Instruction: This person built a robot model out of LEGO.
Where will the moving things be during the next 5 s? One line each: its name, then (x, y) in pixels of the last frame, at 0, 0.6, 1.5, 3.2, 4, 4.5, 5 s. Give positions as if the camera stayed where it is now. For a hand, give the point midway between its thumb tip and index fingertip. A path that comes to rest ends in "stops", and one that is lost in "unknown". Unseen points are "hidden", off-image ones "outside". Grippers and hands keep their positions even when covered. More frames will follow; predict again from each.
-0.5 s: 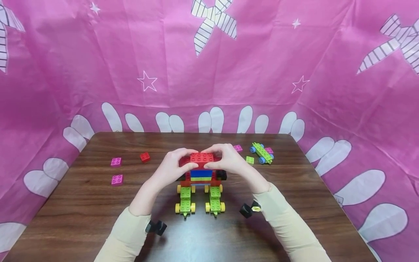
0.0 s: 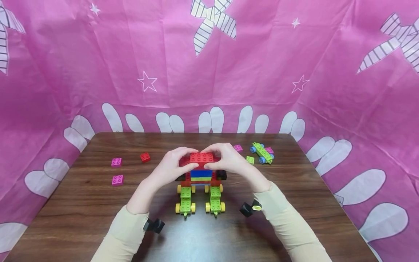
pink 2x2 LEGO brick: (117, 180) (117, 180) (117, 180) (118, 179) (119, 176) (133, 165) (150, 155)
left hand: (202, 160) (189, 155) (141, 157) (123, 182) (125, 179) (138, 166) (156, 156)
right hand: (206, 161) (204, 160) (200, 161) (200, 161) (200, 161) (200, 161) (196, 161)

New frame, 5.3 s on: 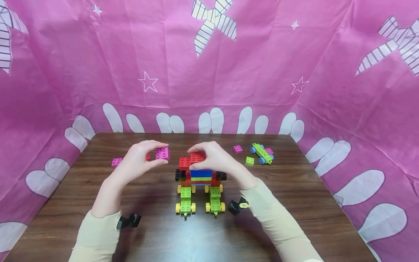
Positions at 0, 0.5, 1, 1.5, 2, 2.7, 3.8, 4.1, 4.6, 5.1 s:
pink 2x2 LEGO brick: (162, 154) (174, 155) (177, 158) stops
left hand: (169, 154) (182, 156) (185, 159) (185, 161) (186, 161) (186, 161) (187, 162) (187, 162) (187, 162) (184, 160)

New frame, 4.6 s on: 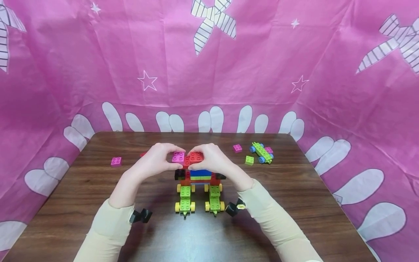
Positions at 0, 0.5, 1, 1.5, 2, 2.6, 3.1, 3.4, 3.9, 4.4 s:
pink 2x2 LEGO brick: (116, 161) (116, 161) (116, 161) (116, 161) (116, 161) (116, 161) (115, 161) (116, 162) (116, 161) (119, 152)
left hand: (186, 161) (184, 159) (161, 150) (134, 142) (122, 145) (117, 154) (119, 160) (120, 162) (121, 162) (124, 153)
right hand: (191, 164) (190, 162) (186, 156) (181, 158) stops

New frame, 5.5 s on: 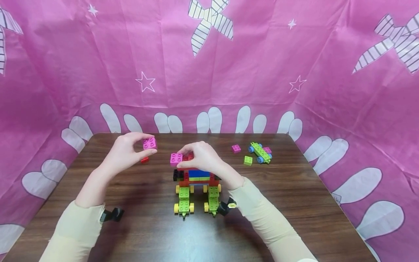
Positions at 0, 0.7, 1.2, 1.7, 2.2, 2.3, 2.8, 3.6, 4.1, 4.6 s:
pink 2x2 LEGO brick: (149, 144) (165, 154) (168, 156) stops
left hand: (155, 145) (173, 156) (175, 158) stops

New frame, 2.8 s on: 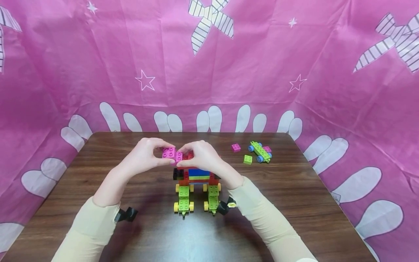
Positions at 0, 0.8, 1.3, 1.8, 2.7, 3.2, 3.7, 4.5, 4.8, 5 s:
left hand: (176, 156) (177, 157) (177, 157) (177, 157) (178, 157) (176, 151) (191, 145) (217, 153) (220, 159) (220, 160)
right hand: (181, 160) (180, 160) (180, 160) (180, 160) (180, 156) (186, 145) (209, 132) (239, 130) (242, 134) (242, 136)

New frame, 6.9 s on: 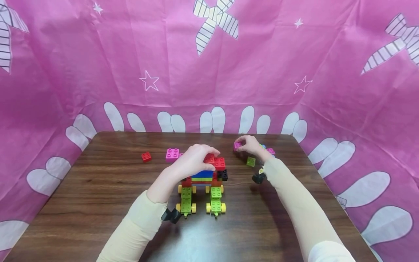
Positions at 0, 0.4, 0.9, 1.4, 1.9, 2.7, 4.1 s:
pink 2x2 LEGO brick: (238, 146) (236, 142) (233, 145) (232, 153) (229, 157) (227, 159) (225, 158)
right hand: (241, 146) (240, 143) (235, 146) (232, 154) (229, 159) (227, 160) (226, 160)

